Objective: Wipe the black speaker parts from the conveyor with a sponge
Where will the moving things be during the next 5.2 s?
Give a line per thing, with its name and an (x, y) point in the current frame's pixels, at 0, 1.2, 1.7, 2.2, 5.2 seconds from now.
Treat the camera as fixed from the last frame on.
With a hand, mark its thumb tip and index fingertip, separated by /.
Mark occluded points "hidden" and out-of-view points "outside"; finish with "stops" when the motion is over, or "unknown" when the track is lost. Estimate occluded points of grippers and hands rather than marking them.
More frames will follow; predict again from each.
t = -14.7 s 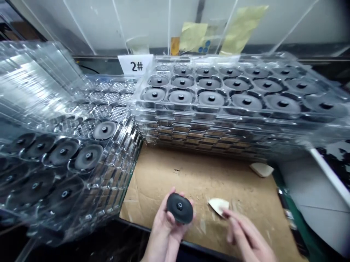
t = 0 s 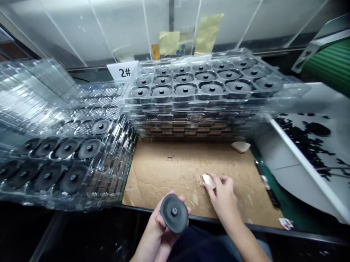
black oval speaker part: (174, 213) (167, 154) (176, 159) hidden (228, 232)
cream triangular sponge: (209, 181) (162, 159) (171, 158) (179, 158) (246, 205)
left hand: (162, 218)/(171, 195) (164, 152)/(166, 145) (171, 156)/(174, 152) unknown
right hand: (206, 183)/(207, 176) (171, 160)/(161, 155) unknown

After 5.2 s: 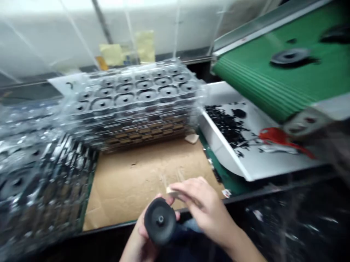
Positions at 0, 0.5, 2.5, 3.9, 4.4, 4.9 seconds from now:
black oval speaker part: (160, 221) (137, 226) (125, 204) (124, 242) (138, 238) (138, 250)
cream triangular sponge: (172, 192) (131, 204) hidden (164, 222) (141, 217) hidden
left hand: (144, 220)/(159, 201) (122, 226)/(144, 203) (112, 208)/(122, 196) (111, 248)/(134, 213) (127, 232)/(146, 213) (127, 226)/(144, 222)
right hand: (178, 196)/(167, 192) (150, 208)/(137, 196) unknown

